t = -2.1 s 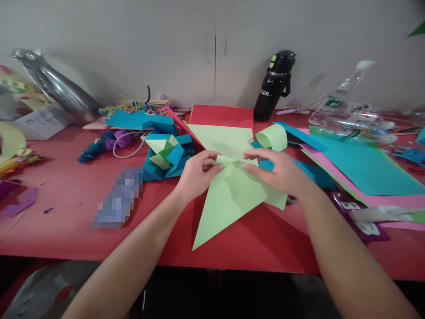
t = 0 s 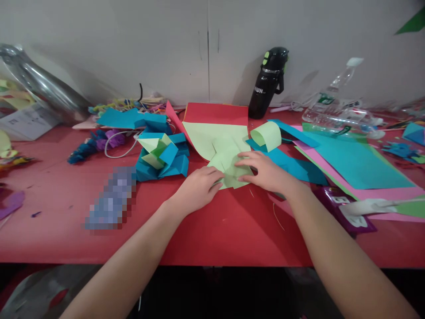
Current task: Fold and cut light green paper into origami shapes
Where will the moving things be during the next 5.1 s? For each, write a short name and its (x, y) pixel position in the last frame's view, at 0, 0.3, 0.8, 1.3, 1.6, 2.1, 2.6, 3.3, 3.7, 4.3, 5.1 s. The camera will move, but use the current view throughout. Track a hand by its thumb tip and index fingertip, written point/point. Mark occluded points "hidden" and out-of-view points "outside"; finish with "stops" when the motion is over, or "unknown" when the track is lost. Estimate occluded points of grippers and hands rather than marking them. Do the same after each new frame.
left hand: (221, 183)/(226, 180) (222, 183)/(234, 177) (222, 183)/(235, 176) (220, 184)/(233, 179) (221, 184)/(233, 178) (220, 184)/(234, 180) (219, 185)/(234, 180) (224, 187)/(234, 182) (241, 189)/(244, 179) (245, 192)/(250, 183) (246, 195)/(252, 184)
right hand: (238, 178)/(233, 167) (234, 176)/(233, 161) (232, 174)/(233, 162) (245, 172)/(241, 159) (247, 174)/(241, 159) (247, 175)/(241, 160) (247, 175)/(241, 160) (246, 176)/(241, 157) (245, 175)/(248, 145) (243, 162)/(244, 149) (231, 145)/(239, 139)

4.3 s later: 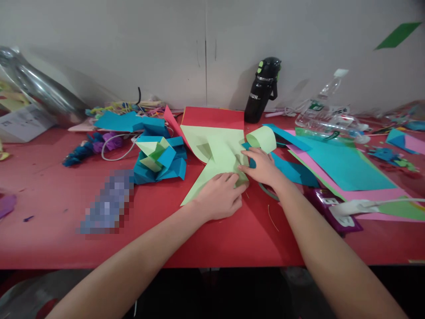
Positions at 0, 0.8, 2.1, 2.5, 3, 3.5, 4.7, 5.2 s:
folded light green paper sheet: (219, 167) (218, 166) (220, 164) (220, 160) (221, 157) (217, 171) (217, 209) (209, 193)
left hand: (241, 195)/(245, 186) (242, 198)/(248, 187) (243, 198)/(250, 183) (242, 196)/(245, 180) (223, 173)/(231, 167) (192, 142)/(194, 144) (219, 170)/(218, 178) (201, 161)/(198, 169)
right hand: (239, 165)/(240, 152) (227, 149)/(235, 143) (233, 153)/(234, 152) (233, 158)/(234, 151) (239, 145)/(238, 133) (278, 121)/(254, 136) (218, 175)/(224, 181) (239, 169)/(246, 176)

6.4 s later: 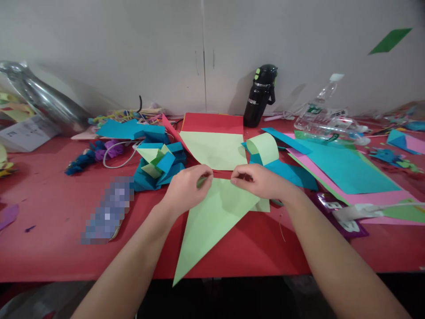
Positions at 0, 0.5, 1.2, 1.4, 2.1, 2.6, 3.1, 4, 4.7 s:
folded light green paper sheet: (212, 213) (221, 227) (233, 210) (237, 201) (219, 210) (208, 199) (202, 192) (247, 174) (229, 211)
left hand: (212, 178)/(214, 179) (217, 188)/(221, 191) (204, 184)/(203, 188) (200, 175)/(201, 177) (218, 177)/(221, 181) (204, 168)/(205, 172) (190, 162)/(190, 163) (212, 174)/(213, 174) (222, 178)/(230, 172)
right hand: (233, 182)/(235, 187) (229, 185)/(229, 191) (245, 174)/(247, 180) (250, 170)/(253, 175) (228, 179)/(231, 186) (245, 177)/(246, 183) (260, 170)/(261, 175) (255, 141)/(245, 148) (228, 162)/(233, 168)

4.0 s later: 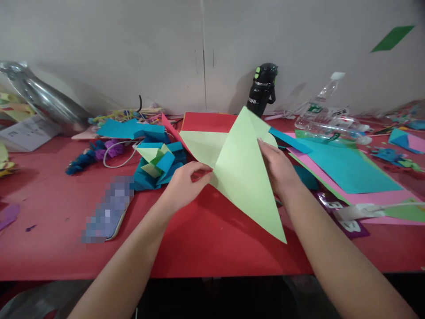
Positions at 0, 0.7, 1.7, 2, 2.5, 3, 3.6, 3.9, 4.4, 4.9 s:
folded light green paper sheet: (247, 173) (229, 210) (225, 222) (222, 211) (217, 187) (236, 202) (240, 209) (239, 212) (240, 213) (240, 219)
left hand: (212, 174)/(213, 174) (221, 177)/(230, 172) (216, 186)/(220, 177) (216, 175)/(213, 169) (193, 157)/(183, 148) (195, 184)/(204, 179) (192, 190)/(202, 190) (191, 196)/(200, 194) (198, 191)/(197, 199) (236, 194)/(230, 194)
right hand: (255, 140)/(245, 147) (228, 161)/(232, 168) (233, 171)/(244, 174) (237, 164)/(234, 162) (251, 187)/(238, 157) (249, 179)/(242, 178) (250, 185)/(244, 187) (255, 185)/(243, 186) stops

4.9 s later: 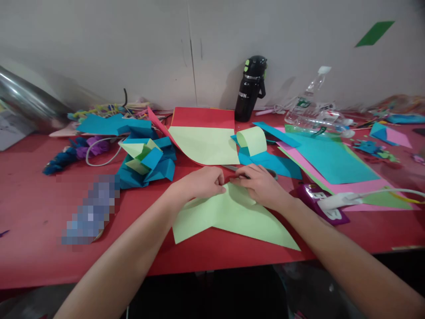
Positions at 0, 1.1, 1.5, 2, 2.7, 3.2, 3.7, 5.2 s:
folded light green paper sheet: (229, 214) (201, 198) (197, 195) (198, 188) (194, 179) stops
left hand: (225, 189)/(219, 190) (215, 171)/(206, 172) (213, 163)/(212, 167) (208, 156)/(205, 162) (198, 148)/(196, 152) (199, 148)/(197, 153) (198, 149)/(196, 154) (198, 151)/(195, 158)
right hand: (245, 181)/(230, 184) (219, 175)/(241, 181) (221, 173)/(242, 182) (221, 169)/(235, 179) (225, 173)/(226, 175) (225, 170)/(225, 175) (226, 170)/(225, 175) (223, 168)/(238, 179)

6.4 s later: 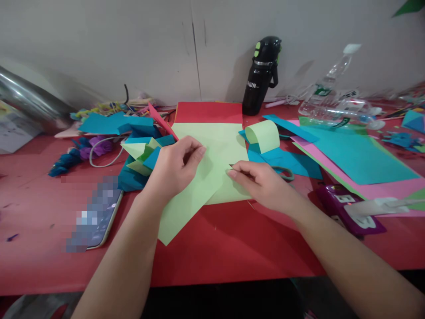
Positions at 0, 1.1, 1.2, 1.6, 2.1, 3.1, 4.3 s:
folded light green paper sheet: (201, 184) (199, 176) (200, 176) (201, 178) (208, 174) (223, 159) (229, 153)
left hand: (203, 151)/(200, 157) (202, 147)/(199, 146) (202, 145)/(200, 147) (204, 148)/(204, 154) (204, 151)/(200, 160) (205, 159)/(198, 167) (201, 151)/(188, 165)
right hand: (230, 172)/(248, 182) (238, 172)/(235, 178) (237, 172)/(235, 178) (238, 169)/(239, 177) (241, 161)/(246, 172) (258, 146)/(261, 156) (262, 143)/(265, 154)

